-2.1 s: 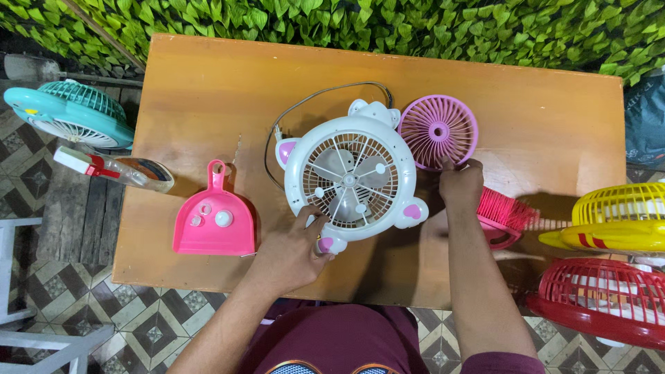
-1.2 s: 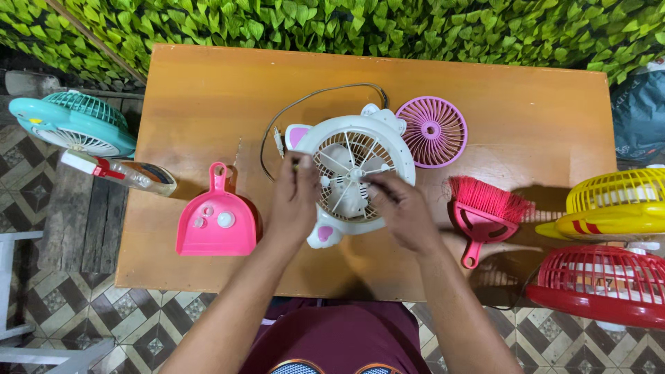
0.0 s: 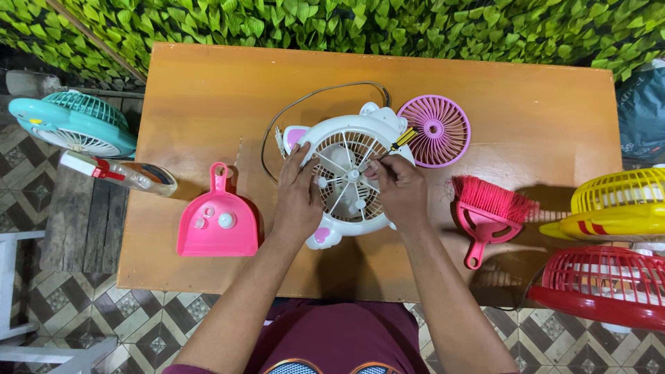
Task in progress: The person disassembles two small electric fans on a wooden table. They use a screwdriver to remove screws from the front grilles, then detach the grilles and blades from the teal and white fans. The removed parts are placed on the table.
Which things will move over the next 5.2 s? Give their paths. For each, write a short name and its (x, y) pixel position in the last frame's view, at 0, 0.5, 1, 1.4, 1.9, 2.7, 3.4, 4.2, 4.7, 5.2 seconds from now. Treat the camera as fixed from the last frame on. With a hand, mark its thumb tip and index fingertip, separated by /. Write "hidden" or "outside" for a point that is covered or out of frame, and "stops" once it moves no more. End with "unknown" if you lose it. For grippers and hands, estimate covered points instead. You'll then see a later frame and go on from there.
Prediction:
yellow and black screwdriver: (398, 144) (376, 160) (380, 155) (389, 156) (384, 157) (382, 152) (380, 147) (370, 158) (330, 149) (297, 153)
left hand: (314, 179)/(317, 160) (361, 169)/(362, 137) (391, 158)/(378, 147) (400, 157)/(389, 139) (396, 156)/(384, 137) (411, 154)/(387, 140) (395, 152)/(390, 134) (386, 164)/(373, 143) (350, 140)/(347, 146) (305, 149)/(308, 153)
right hand: (374, 164)/(371, 161) (372, 176)/(365, 166) (372, 184)/(368, 164) (370, 183)/(371, 162) (373, 185)/(367, 166) (388, 185)/(394, 158) (407, 164)/(409, 153) (406, 166)/(407, 155) (402, 167)/(407, 157) (407, 165)/(407, 156)

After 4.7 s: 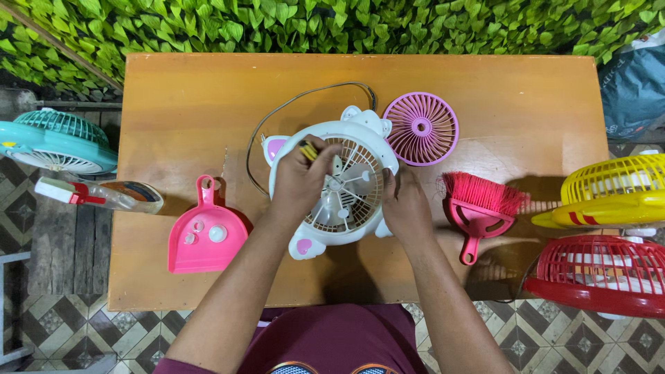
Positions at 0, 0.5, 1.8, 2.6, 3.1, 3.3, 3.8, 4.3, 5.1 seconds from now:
yellow and black screwdriver: (315, 159) (281, 164) (306, 172) (330, 170) (319, 173) (317, 174) hidden hidden hidden
left hand: (334, 149)/(332, 155) (289, 159)/(293, 163) (313, 170)/(314, 165) (332, 178)/(333, 165) (322, 188)/(320, 166) (321, 190)/(321, 178) (319, 191)/(327, 181) (317, 192)/(321, 182) (321, 200)/(318, 188)
right hand: (389, 171)/(395, 160) (395, 169)/(394, 159) (394, 171)/(396, 161) (336, 183)/(346, 160) (317, 182)/(328, 166) (316, 183)/(322, 165) (308, 175)/(333, 171) (315, 185)/(331, 169) (303, 186)/(321, 171)

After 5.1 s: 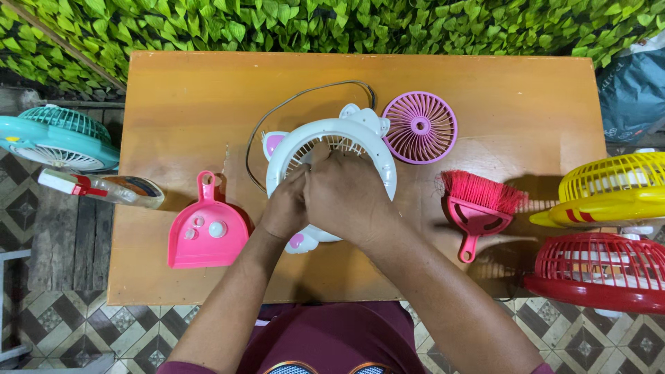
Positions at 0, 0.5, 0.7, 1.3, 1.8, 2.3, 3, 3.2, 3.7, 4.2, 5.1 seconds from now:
yellow and black screwdriver: hidden hidden hidden hidden (305, 161) (384, 152) (392, 196) (391, 197) (418, 170) (362, 167) (352, 163)
left hand: (324, 196)/(322, 184) (326, 197)/(325, 185) (324, 195)/(322, 185) (325, 200)/(323, 184) (322, 195)/(323, 171) (324, 190)/(325, 179) (344, 187)/(344, 175) (346, 187)/(345, 173) (315, 202)/(311, 175) (319, 203)/(322, 184) (317, 201)/(319, 183)
right hand: (308, 179)/(325, 165) (310, 176)/(321, 154) (300, 176)/(327, 163) (307, 184)/(316, 163) (311, 177)/(307, 154) (372, 152)/(372, 141) (378, 201)/(400, 184) (378, 200)/(399, 184) (404, 162)/(404, 156) (359, 155)/(365, 157) (345, 157)/(352, 158)

